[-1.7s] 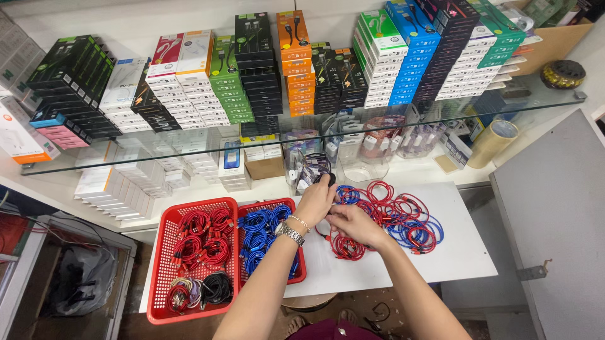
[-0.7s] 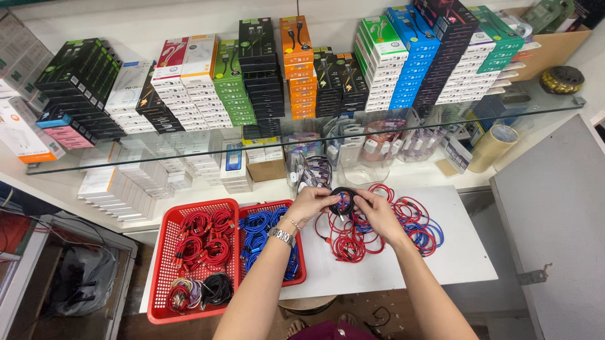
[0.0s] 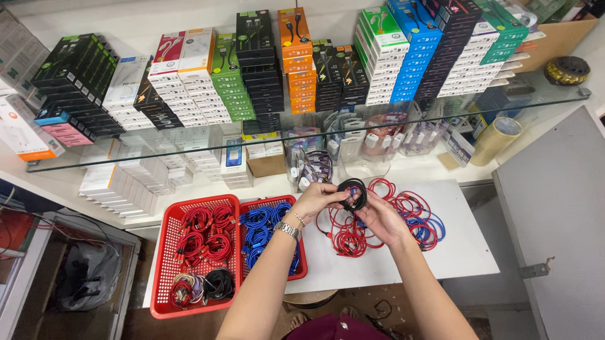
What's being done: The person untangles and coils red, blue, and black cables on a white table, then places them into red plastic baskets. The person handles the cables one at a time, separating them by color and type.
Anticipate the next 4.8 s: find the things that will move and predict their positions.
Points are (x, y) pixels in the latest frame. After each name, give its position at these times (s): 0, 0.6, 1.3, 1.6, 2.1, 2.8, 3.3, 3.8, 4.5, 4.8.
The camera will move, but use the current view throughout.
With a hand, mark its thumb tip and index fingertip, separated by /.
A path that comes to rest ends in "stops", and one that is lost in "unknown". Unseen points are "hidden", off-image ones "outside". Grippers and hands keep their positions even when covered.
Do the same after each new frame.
black cable: (352, 195) (349, 193) (349, 193) (353, 194) (353, 195) (344, 196) (301, 206) (238, 237) (178, 289) (181, 285)
left hand: (345, 194)/(348, 196) (345, 190)/(343, 192) (344, 192)/(345, 190) (345, 194)/(347, 193) (344, 195)/(345, 193) (339, 192)/(337, 186) (292, 205)/(290, 200) (224, 241)/(225, 234) (156, 295)/(152, 299) (164, 291)/(164, 293)
right hand: (368, 194)/(357, 189) (357, 199)/(360, 193) (372, 197)/(372, 189) (360, 199)/(357, 192) (359, 196)/(359, 189) (352, 196)/(349, 189) (313, 202)/(309, 200) (248, 229)/(242, 226) (187, 280)/(184, 272) (187, 278)/(184, 268)

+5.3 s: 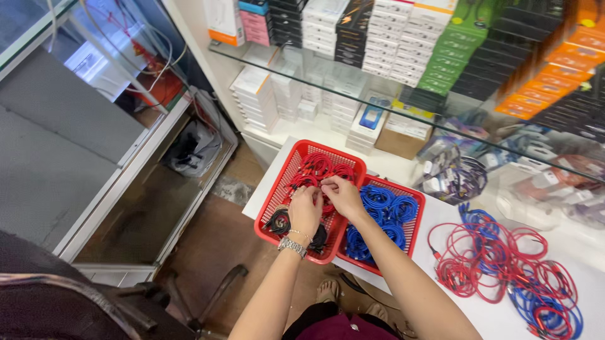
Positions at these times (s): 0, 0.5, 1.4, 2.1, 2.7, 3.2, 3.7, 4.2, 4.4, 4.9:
blue braided cable: hidden hidden (517, 273) (520, 255) (526, 257) (522, 260) (478, 240) (491, 250) (484, 250) (483, 257)
coiled red cable: hidden hidden (508, 270) (598, 271) outside outside (572, 299) (578, 293) (578, 293) hidden
left hand: (321, 194)/(318, 194) (431, 215)/(427, 213) (486, 256)/(482, 254) (501, 241)/(504, 240) (449, 211)/(447, 209) (438, 194)/(436, 196) (499, 221)/(505, 218) (515, 235)/(522, 234) (503, 229)/(505, 228) (491, 229)/(486, 236)
right hand: (324, 187)/(323, 183) (433, 211)/(428, 207) (481, 284)/(497, 267) (604, 270)/(593, 267) outside outside (536, 307)/(567, 303) (536, 265)/(528, 252) (522, 265)/(517, 260) (553, 268)/(545, 262)

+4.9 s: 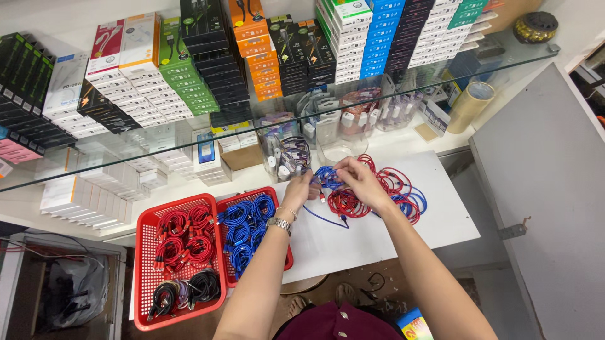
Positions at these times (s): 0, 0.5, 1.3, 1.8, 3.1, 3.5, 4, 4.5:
blue braided cable: (321, 195) (326, 192) (329, 174) (336, 169) (308, 163) (315, 166) (304, 161) (321, 166)
left hand: (312, 172)/(318, 179) (331, 182)/(342, 183) (286, 162)/(295, 164) (347, 191)/(344, 188) (292, 168)/(299, 168) (311, 171)/(318, 173) (287, 166)/(295, 166) (317, 166)/(323, 167)
right hand: (339, 173)/(336, 173) (342, 184)/(350, 178) (366, 157)/(350, 158) (345, 155)/(339, 156) (389, 164)/(384, 175) (344, 187)/(343, 172) (372, 169)/(363, 170) (333, 182)/(327, 191)

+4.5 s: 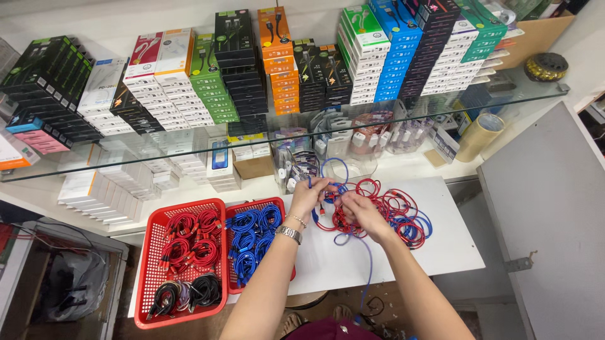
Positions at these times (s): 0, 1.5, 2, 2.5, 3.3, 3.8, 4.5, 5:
blue braided cable: (331, 181) (332, 181) (336, 189) (348, 185) (340, 195) (336, 189) stops
left hand: (328, 180)/(334, 182) (323, 171)/(333, 179) (331, 177)/(335, 181) (340, 174)/(348, 179) (329, 180)/(335, 187) (322, 173)/(326, 179) (332, 191)/(338, 202) (336, 191)/(334, 202)
right hand: (343, 197)/(336, 205) (378, 178)/(373, 181) (343, 203)/(334, 214) (359, 191)/(353, 195) (359, 212)/(352, 220) (374, 176)/(370, 182) (366, 184)/(365, 189) (347, 202)/(340, 208)

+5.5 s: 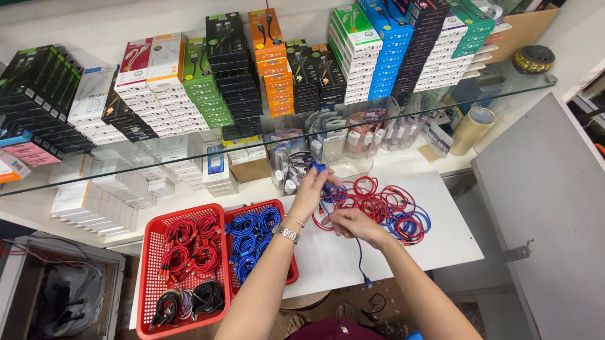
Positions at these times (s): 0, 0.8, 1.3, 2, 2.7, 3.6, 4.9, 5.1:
blue braided cable: (324, 182) (322, 179) (336, 197) (337, 189) (348, 194) (346, 197) (244, 238) (239, 244)
left hand: (324, 171)/(331, 176) (332, 175)/(333, 181) (333, 189)/(337, 198) (334, 189)/(332, 193) (344, 195)/(344, 198) (341, 194)/(340, 194) (238, 242)/(229, 237) (232, 247)/(224, 244)
right hand: (334, 216)/(332, 226) (321, 224)/(320, 227) (345, 197)/(336, 188) (363, 190)/(361, 183) (365, 195)/(360, 190) (363, 194)/(352, 193) (251, 231)/(249, 224) (247, 236)/(246, 229)

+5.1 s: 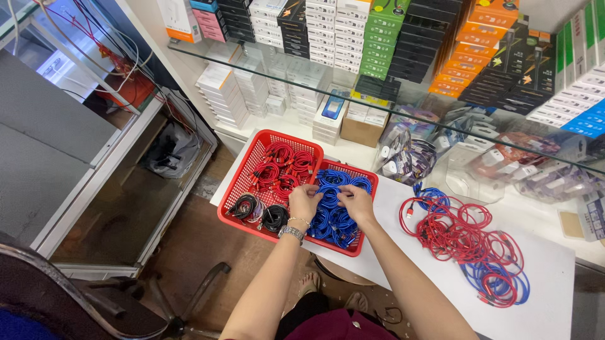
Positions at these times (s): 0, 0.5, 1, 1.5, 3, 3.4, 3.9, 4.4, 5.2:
long red cable: (440, 230) (440, 230) (440, 230) (444, 238) (441, 237) (452, 225) (493, 218) (433, 237) (487, 233)
left hand: (322, 195)/(317, 188) (323, 193)/(322, 184) (401, 199)/(402, 197) (445, 229)/(446, 229) (438, 216)/(433, 219) (432, 183)/(433, 197) (423, 198)/(419, 211) (466, 181)/(461, 202) (426, 222)/(425, 198)
right hand: (339, 194)/(340, 188) (341, 196)/(345, 189) (408, 205)/(409, 198) (455, 235)/(458, 232) (523, 205)/(522, 196) (524, 222)/(505, 217) outside (442, 235)/(447, 223) (536, 222)/(526, 214)

